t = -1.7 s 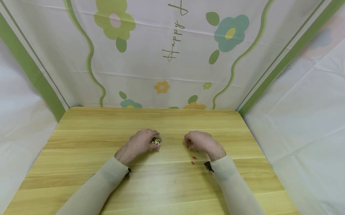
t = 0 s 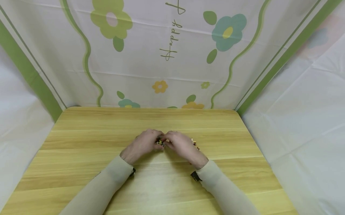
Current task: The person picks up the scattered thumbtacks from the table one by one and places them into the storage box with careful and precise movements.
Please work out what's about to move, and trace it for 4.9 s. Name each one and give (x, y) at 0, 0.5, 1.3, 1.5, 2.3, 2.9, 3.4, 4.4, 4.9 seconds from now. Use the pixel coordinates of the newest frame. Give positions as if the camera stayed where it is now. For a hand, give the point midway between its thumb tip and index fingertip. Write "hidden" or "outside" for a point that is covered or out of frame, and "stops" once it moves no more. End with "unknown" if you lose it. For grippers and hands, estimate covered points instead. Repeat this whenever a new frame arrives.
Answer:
small thumbtack: hidden hidden hidden hidden hidden (176, 137) (164, 139) hidden hidden
right hand: (162, 144) (175, 136) (188, 140) (190, 142) (187, 141) (176, 138) (165, 143) (181, 134) (189, 137)

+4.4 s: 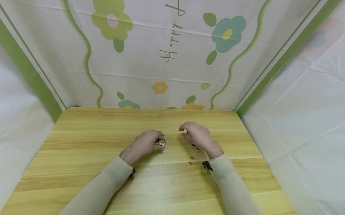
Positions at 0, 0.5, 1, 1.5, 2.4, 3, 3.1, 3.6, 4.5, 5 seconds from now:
small thumbtack: hidden (194, 140) (193, 141) (193, 140) (178, 134) (165, 140) hidden hidden hidden hidden
right hand: (181, 135) (188, 138) (194, 143) (194, 143) (178, 137) (165, 142) (164, 143) (171, 138) (191, 139) (192, 142)

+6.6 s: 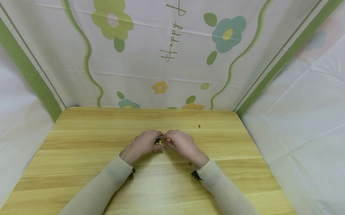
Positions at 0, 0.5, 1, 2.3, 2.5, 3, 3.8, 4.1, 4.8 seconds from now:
red thumbtack: (199, 126) (199, 126) hidden (199, 126) (198, 126) (193, 124) (178, 129) (172, 132) (163, 140)
right hand: (163, 143) (172, 135) (190, 124) (199, 127) (198, 128) (193, 126) (178, 131) (172, 135) (163, 143)

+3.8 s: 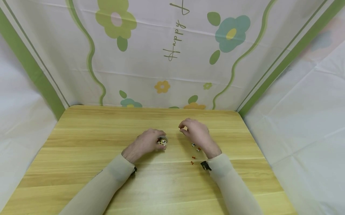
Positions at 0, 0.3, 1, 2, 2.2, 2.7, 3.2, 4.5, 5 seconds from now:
red thumbtack: (181, 128) (174, 132) (165, 139) hidden hidden hidden hidden hidden hidden
white thumbtack: hidden hidden hidden hidden hidden hidden (192, 142) (172, 137) (166, 137)
right hand: (180, 131) (174, 134) (165, 143) (186, 145) (190, 144) (193, 145) (194, 146) (172, 139) (165, 139)

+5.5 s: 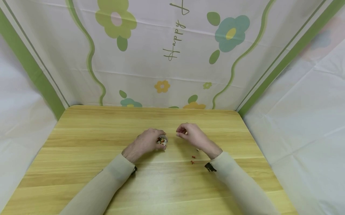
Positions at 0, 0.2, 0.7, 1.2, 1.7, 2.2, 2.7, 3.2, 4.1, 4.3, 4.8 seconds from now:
white thumbtack: hidden hidden hidden hidden hidden (184, 138) (174, 137) (166, 138) hidden hidden hidden
right hand: (177, 135) (182, 137) (191, 142) (194, 145) (194, 145) (185, 140) (174, 139) (165, 140) (185, 137) (189, 139) (195, 144)

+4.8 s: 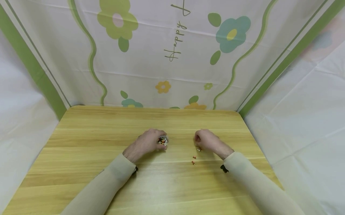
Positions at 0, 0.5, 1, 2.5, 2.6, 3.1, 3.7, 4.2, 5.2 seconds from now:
dark blue thumbtack: (197, 143) (191, 141) (182, 137) (165, 141) stops
red thumbtack: (195, 157) (195, 157) (195, 157) (195, 157) (195, 157) (195, 157) (193, 157) (188, 154) (169, 141)
right hand: (196, 144) (192, 142) (182, 138) (172, 142) (174, 144) (184, 151) (195, 158) (191, 157) (169, 143)

